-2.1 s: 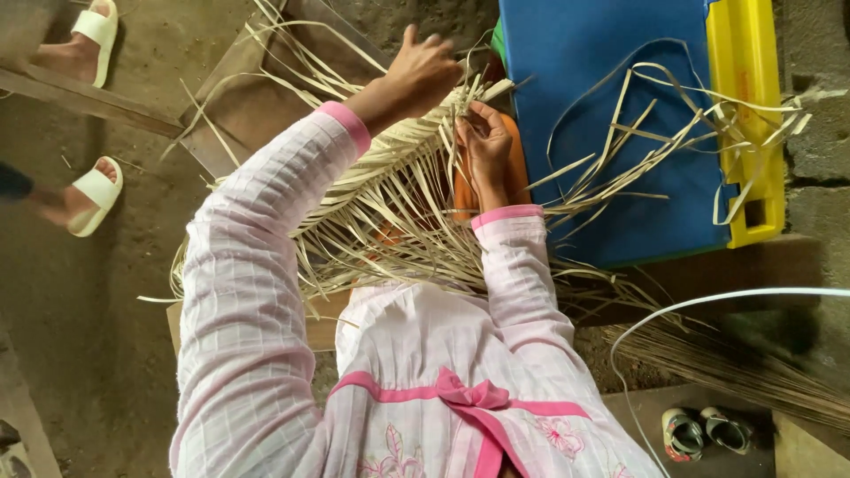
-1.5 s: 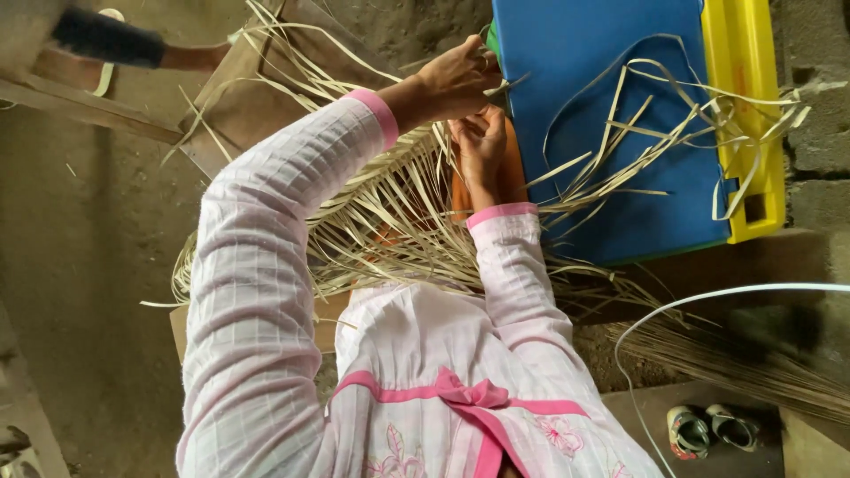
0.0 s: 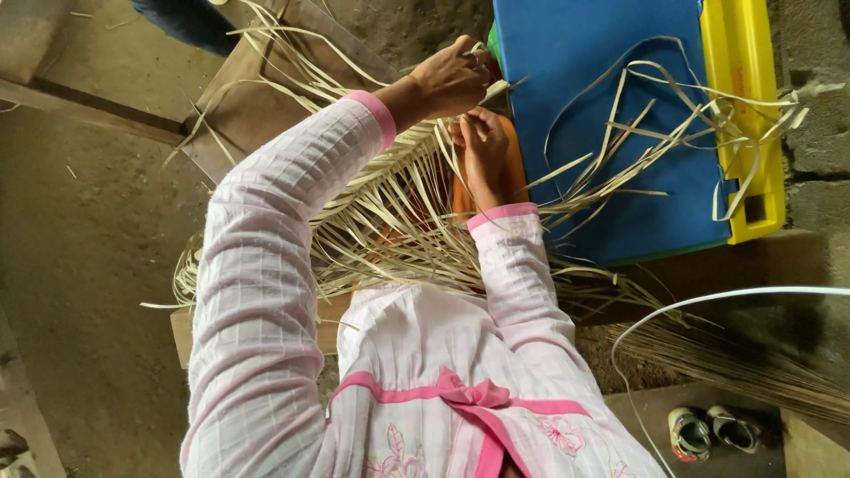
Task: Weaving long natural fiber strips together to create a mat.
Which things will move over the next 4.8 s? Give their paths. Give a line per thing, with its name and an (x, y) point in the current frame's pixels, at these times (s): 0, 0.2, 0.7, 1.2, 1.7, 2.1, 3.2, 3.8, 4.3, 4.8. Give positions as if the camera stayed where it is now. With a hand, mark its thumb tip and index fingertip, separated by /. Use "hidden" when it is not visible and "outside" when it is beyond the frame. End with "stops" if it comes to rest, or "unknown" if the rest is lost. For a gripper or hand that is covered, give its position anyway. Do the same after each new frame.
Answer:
left hand: (469, 96)/(466, 91) (469, 103)/(463, 97) (467, 106)/(458, 102) (469, 107)/(462, 97) (472, 94)/(458, 95) (471, 110)/(481, 105) (457, 104)/(475, 101) (482, 41)/(488, 44) (464, 126)/(467, 106) (449, 100)/(433, 112)

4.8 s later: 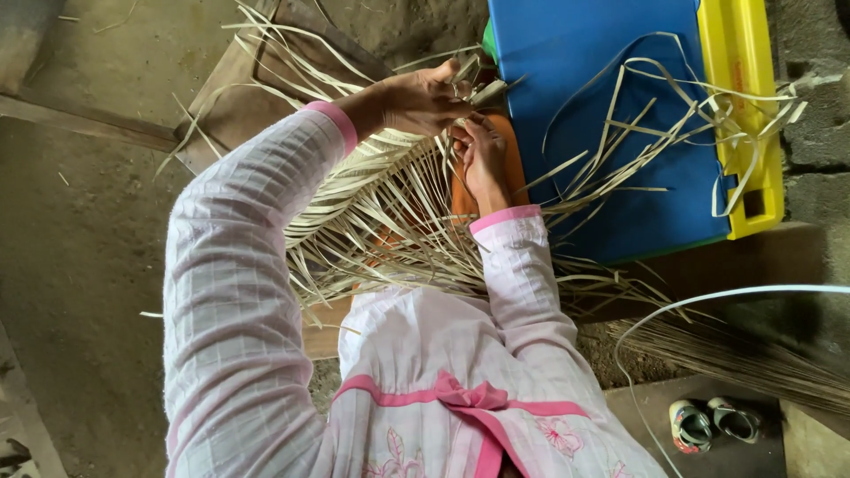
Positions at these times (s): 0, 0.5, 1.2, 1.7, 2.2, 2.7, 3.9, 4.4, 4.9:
left hand: (442, 100)/(426, 113) (363, 37)/(368, 40) (458, 116)/(462, 104) (456, 112)/(454, 112) (455, 115)/(459, 110) (451, 110)/(453, 112) (441, 97)/(453, 112) (440, 99)/(432, 121) (441, 99)/(435, 119)
right hand: (468, 122)/(464, 114) (468, 117)/(468, 113) (462, 120)/(461, 117) (466, 124)/(459, 130) (481, 99)/(474, 108) (463, 111)/(463, 107) (448, 121)/(447, 135) (484, 88)/(484, 93) (463, 105)/(463, 97)

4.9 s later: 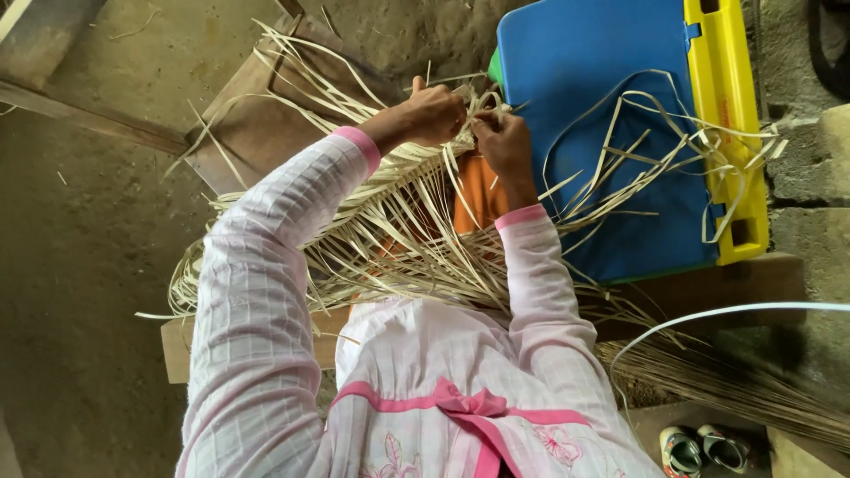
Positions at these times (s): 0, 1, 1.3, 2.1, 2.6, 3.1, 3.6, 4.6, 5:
left hand: (452, 117)/(445, 135) (465, 125)/(457, 136) (467, 134)/(461, 136) (467, 139)/(467, 136) (471, 135)/(473, 130) (485, 119)/(481, 120) (479, 78)/(466, 53) (455, 181)/(462, 172) (468, 136)/(466, 130)
right hand: (473, 124)/(473, 116) (458, 153)/(464, 147) (457, 156)/(458, 152) (533, 143)/(522, 153) (462, 142)/(467, 139) (467, 144)/(467, 137) (470, 149)/(468, 143) (461, 150)/(467, 144) (467, 155)/(468, 141)

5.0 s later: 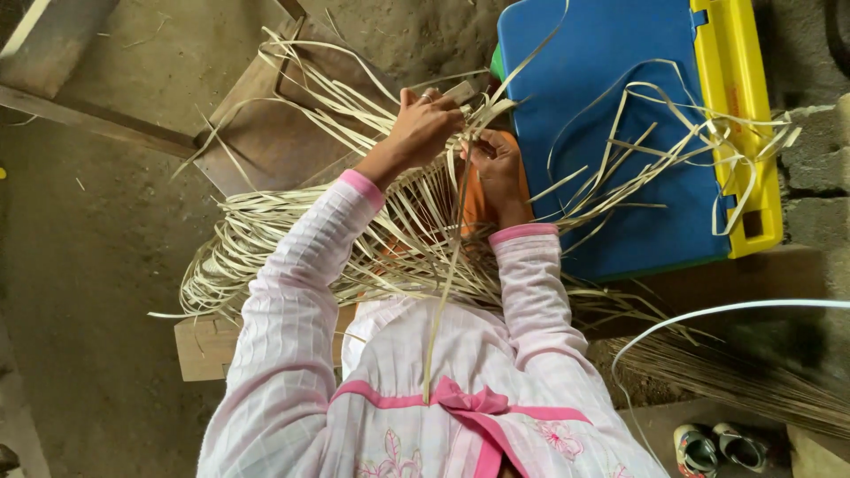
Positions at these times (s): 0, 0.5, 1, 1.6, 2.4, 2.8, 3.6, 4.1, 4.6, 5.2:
left hand: (467, 131)/(465, 125) (450, 150)/(449, 149) (451, 152)/(453, 137) (462, 177)/(466, 151) (525, 307)/(525, 304) (461, 118)/(453, 120) (473, 138)/(466, 135) (466, 115)/(456, 130) (465, 121)/(461, 131) (472, 133)/(462, 131)
right hand: (466, 150)/(467, 136) (462, 139)/(469, 135) (462, 133)/(468, 135) (463, 133)/(468, 138) (463, 150)/(465, 143) (468, 147)/(466, 133) (464, 145)/(467, 140) (600, 220)/(599, 203) (484, 146)/(489, 126) (471, 166)/(472, 155)

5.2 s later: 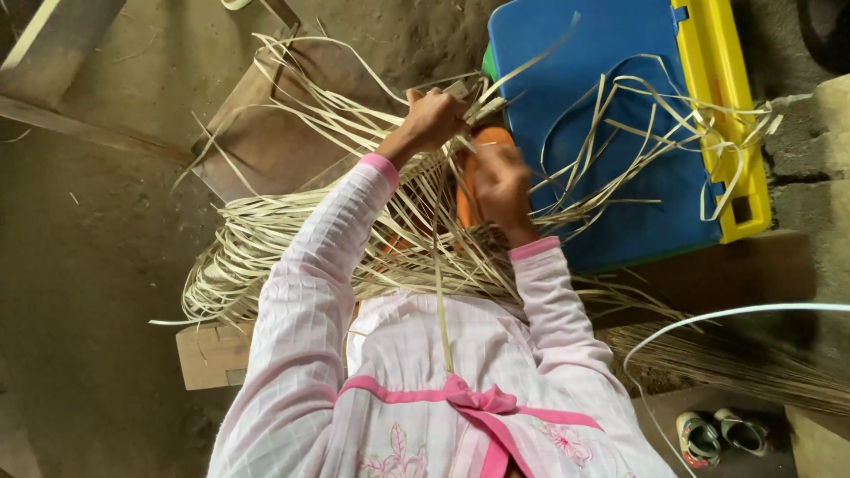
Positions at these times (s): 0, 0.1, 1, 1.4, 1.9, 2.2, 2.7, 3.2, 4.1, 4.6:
left hand: (471, 131)/(461, 129) (468, 125)/(461, 128) (472, 105)/(469, 109) (520, 0)/(520, 2) (483, 120)/(482, 115) (479, 124)/(478, 117) (470, 123)/(474, 118) (475, 128)/(481, 123) (463, 119)/(468, 120) (479, 117)/(477, 114)
right hand: (472, 163)/(473, 153) (499, 145)/(501, 123) (461, 135)/(463, 129) (456, 139)/(468, 123) (459, 142)/(459, 135) (465, 136)/(467, 137) (466, 138)/(468, 138) (467, 138)/(469, 134) (471, 137)/(473, 129) (475, 133)/(477, 132)

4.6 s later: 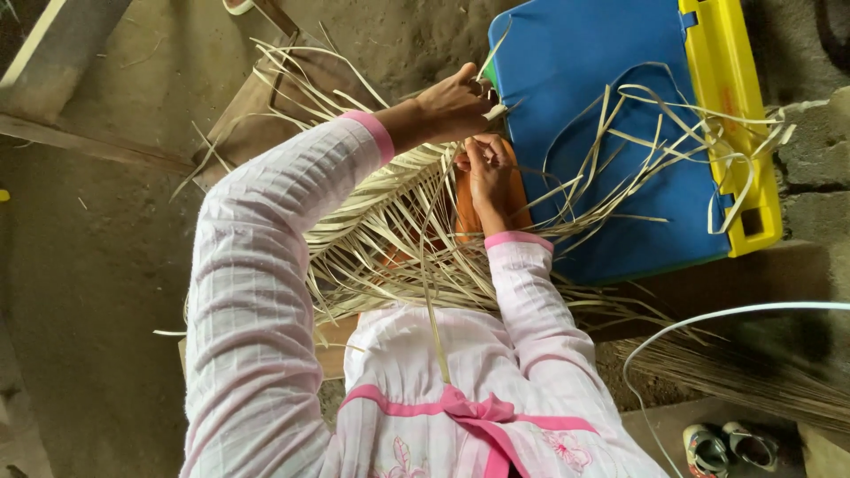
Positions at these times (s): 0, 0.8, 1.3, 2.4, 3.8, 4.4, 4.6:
left hand: (472, 123)/(470, 120) (461, 147)/(441, 130) (342, 41)/(339, 33) (455, 126)/(451, 136) (458, 132)/(459, 133) stops
right hand: (467, 140)/(470, 139) (471, 142)/(470, 135) (476, 138)/(474, 137) (468, 150)/(466, 159) (473, 130)/(478, 127) (474, 119)/(480, 117) (475, 129)/(478, 126)

